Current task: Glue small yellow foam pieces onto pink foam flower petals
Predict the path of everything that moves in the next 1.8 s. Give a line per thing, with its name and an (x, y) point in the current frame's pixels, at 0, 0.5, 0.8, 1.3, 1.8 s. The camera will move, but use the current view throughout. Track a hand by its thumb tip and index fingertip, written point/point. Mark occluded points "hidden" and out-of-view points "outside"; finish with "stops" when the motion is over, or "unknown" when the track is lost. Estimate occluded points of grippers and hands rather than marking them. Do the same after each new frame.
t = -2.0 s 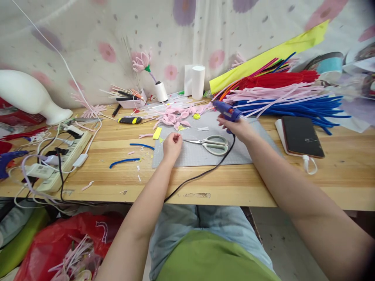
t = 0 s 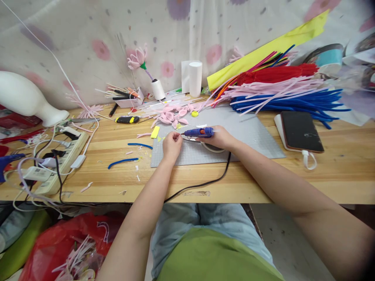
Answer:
blue hot glue gun: (203, 133) (203, 131) (206, 128) (229, 113) (227, 117)
small yellow foam piece: (180, 133) (180, 134) (181, 135) (164, 131) (156, 129)
left hand: (180, 136)/(181, 137) (180, 136)/(181, 136) (181, 136)/(182, 136) (167, 131)/(167, 131) (157, 130)/(157, 130)
right hand: (196, 139)/(199, 138) (197, 138)/(201, 138) (199, 134)/(202, 134) (222, 119)/(228, 116) (228, 131)/(236, 125)

